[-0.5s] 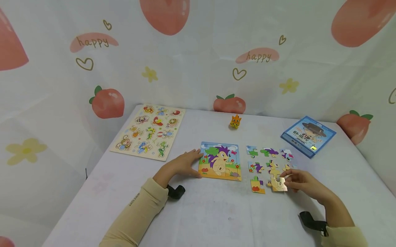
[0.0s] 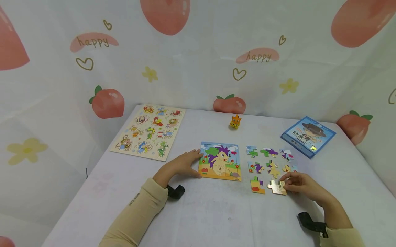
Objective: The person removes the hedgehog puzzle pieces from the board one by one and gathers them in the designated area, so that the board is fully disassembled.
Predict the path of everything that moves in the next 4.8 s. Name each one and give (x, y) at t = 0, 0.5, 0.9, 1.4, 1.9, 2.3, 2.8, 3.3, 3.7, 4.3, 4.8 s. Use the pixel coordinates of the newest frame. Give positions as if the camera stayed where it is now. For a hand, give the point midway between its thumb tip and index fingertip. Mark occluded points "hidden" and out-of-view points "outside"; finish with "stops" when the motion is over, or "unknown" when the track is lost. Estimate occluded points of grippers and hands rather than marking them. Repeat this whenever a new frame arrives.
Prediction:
right hand: (282, 185) (280, 187) (281, 189) (281, 191) (280, 191) (279, 185) (262, 168) (237, 165) (230, 169) (231, 167) (235, 163)

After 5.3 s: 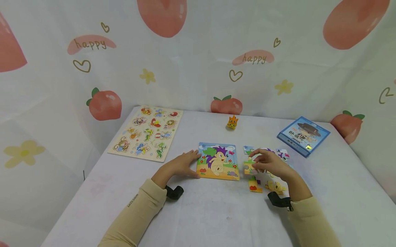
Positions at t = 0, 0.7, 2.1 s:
green and orange corner puzzle piece: (250, 167) (283, 175) (296, 188)
right hand: (250, 163) (283, 169) (297, 185)

